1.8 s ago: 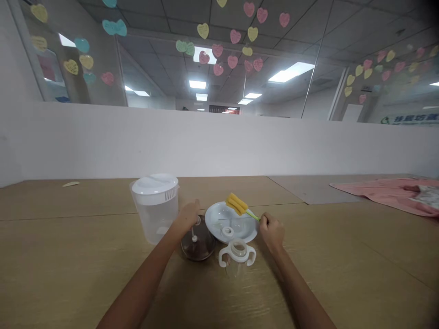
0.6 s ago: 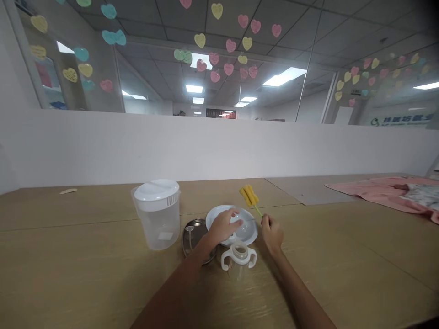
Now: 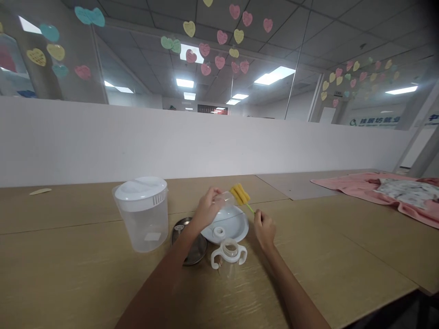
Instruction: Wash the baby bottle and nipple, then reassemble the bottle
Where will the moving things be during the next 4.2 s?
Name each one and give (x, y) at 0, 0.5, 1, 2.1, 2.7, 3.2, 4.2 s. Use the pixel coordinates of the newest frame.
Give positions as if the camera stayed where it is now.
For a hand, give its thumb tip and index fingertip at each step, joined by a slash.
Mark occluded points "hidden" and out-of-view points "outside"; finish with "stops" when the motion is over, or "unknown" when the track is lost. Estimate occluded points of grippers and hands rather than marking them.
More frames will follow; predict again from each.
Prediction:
yellow sponge brush with green handle: (246, 203) (236, 218) (243, 207) (240, 207) stops
clear bottle cap: (222, 200) (216, 211) (192, 206) hidden hidden hidden (188, 239)
clear silicone nipple: (211, 220) (211, 220) (211, 220) hidden (221, 200) (227, 197) hidden
left hand: (222, 202)/(222, 197) (223, 200)/(221, 210) (193, 212)/(196, 193) (204, 215)/(208, 215) (222, 208)/(220, 194) (227, 201)/(225, 195) (194, 228)/(197, 224)
right hand: (258, 211)/(253, 220) (252, 218)/(251, 226) (258, 215)/(255, 221) (255, 214)/(253, 222) (254, 213)/(251, 222) (253, 214)/(253, 224) (256, 213)/(254, 222)

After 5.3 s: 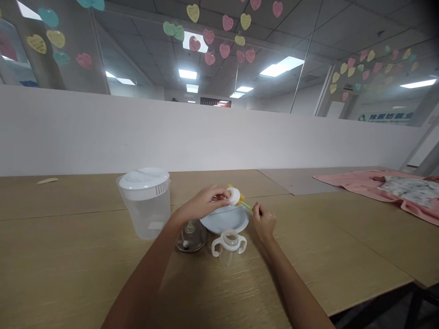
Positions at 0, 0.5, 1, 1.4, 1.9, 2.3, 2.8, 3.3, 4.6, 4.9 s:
yellow sponge brush with green handle: (244, 204) (240, 206) (242, 206) (241, 206) (242, 205) (242, 204) (249, 202) (238, 207) (241, 207) (258, 192)
clear baby bottle with white handles: (228, 247) (228, 247) (228, 247) (228, 247) (228, 247) (238, 251) (230, 235) (206, 200) (204, 195) (201, 197)
white screw collar ring: (233, 196) (223, 192) (189, 218) (191, 227) stops
left hand: (230, 201)/(229, 203) (221, 191)/(222, 193) (193, 213)/(189, 216) (196, 226)/(198, 222) (239, 240)/(228, 238) (249, 244)/(248, 247) (236, 241)/(240, 220) (214, 209)/(219, 198) (215, 200)/(220, 199) (209, 196)/(212, 183)
right hand: (257, 205)/(254, 215) (257, 206)/(255, 218) (258, 206)/(256, 218) (257, 207)/(256, 218) (258, 206)/(256, 217) (258, 206)/(255, 216) (263, 204)/(260, 216) (257, 207)/(260, 219) (266, 204)/(267, 216) (277, 200)/(275, 204)

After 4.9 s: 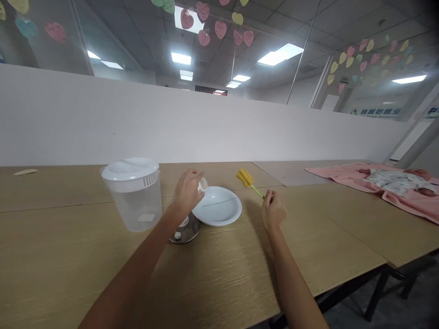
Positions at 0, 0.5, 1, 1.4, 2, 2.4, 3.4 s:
yellow sponge brush with green handle: (251, 185) (245, 195) (256, 208) (267, 220) (251, 216) (238, 249) (256, 244)
clear baby bottle with white handles: (193, 189) (232, 216) (201, 191) (201, 193) (202, 192) (200, 191) (204, 197)
left hand: (201, 189)/(204, 175) (241, 220)/(243, 194) (212, 187)/(209, 171) (213, 188)/(210, 169) (214, 188)/(211, 172) (212, 187)/(210, 171) (215, 193)/(212, 179)
right hand: (269, 192)/(267, 196) (255, 202)/(255, 204) unknown

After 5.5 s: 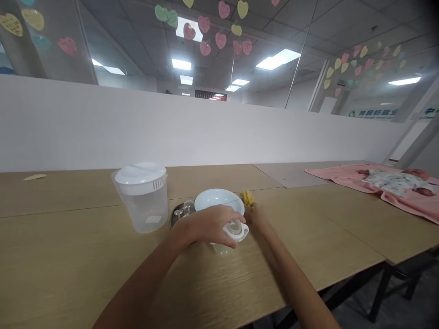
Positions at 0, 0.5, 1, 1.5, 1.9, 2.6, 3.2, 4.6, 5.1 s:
yellow sponge brush with green handle: (250, 203) (240, 195) stops
bottle straw with disc and white weight: (178, 216) (178, 216) (178, 216) (178, 216) (178, 216) (180, 214) hidden (215, 178) (213, 180)
thin wire straw brush: (228, 203) (228, 203) (228, 203) (228, 203) (229, 201) (219, 196) (214, 182) (249, 162) (237, 175)
left hand: (237, 248)/(247, 226) (236, 247)/(248, 233) (233, 246)/(244, 231) (192, 209)/(189, 213) (187, 220)/(184, 219) (185, 201)/(186, 202) unknown
right hand: (251, 209)/(250, 208) (243, 208)/(242, 202) (249, 200)/(247, 202) (239, 198)/(237, 197) (244, 197)/(241, 196) (215, 195)/(214, 199) (216, 176)/(216, 187) (251, 152)/(242, 179) (231, 164)/(228, 185)

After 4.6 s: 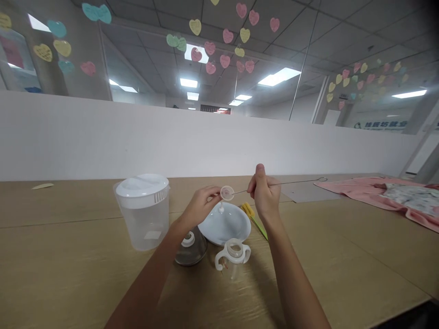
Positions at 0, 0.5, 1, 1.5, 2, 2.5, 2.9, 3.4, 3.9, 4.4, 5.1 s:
bottle straw with disc and white weight: (222, 196) (224, 197) (227, 200) (231, 201) (223, 198) (228, 196) (224, 200) (220, 227) (224, 204) (230, 225) (237, 232)
thin wire straw brush: (276, 185) (254, 194) (259, 197) (249, 193) (235, 192) (261, 184) (283, 170) (238, 210) (229, 222) stops
left hand: (224, 194)/(229, 195) (227, 196)/(233, 200) (229, 200)/(233, 206) (234, 200)/(236, 208) (228, 196)/(227, 204) (228, 197)/(232, 204) (225, 201)/(231, 200) (219, 224)/(225, 228) (226, 203)/(230, 205) (238, 220)/(241, 224) (190, 236)/(188, 235)
right hand: (260, 164)/(251, 194) (239, 177)/(235, 200) (275, 183)/(255, 204) (251, 173)/(246, 196) (229, 184)/(240, 198) (271, 168)/(286, 192) (299, 166)/(302, 183) (247, 194)/(253, 202) (235, 194)/(234, 201) (234, 222)/(237, 217) (241, 220)/(246, 217)

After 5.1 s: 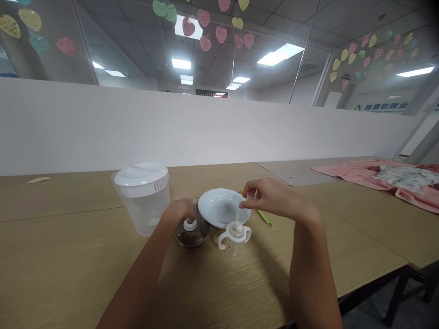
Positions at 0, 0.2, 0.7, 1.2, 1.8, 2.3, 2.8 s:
white screw collar ring: (190, 224) (190, 224) (213, 197) (235, 201) (258, 205) (239, 226) (238, 227)
bottle straw with disc and white weight: (238, 215) (238, 223) (238, 239) (238, 239) (238, 229) hidden hidden
left hand: (191, 221)/(190, 220) (190, 222)/(189, 220) (204, 194)/(204, 199) (228, 191)/(229, 199) (238, 244)/(231, 218) stops
right hand: (241, 204)/(246, 201) (237, 212)/(239, 204) (211, 204)/(207, 188) (225, 179)/(225, 179) (262, 194)/(257, 195) (234, 223)/(238, 220) (247, 226)/(243, 211)

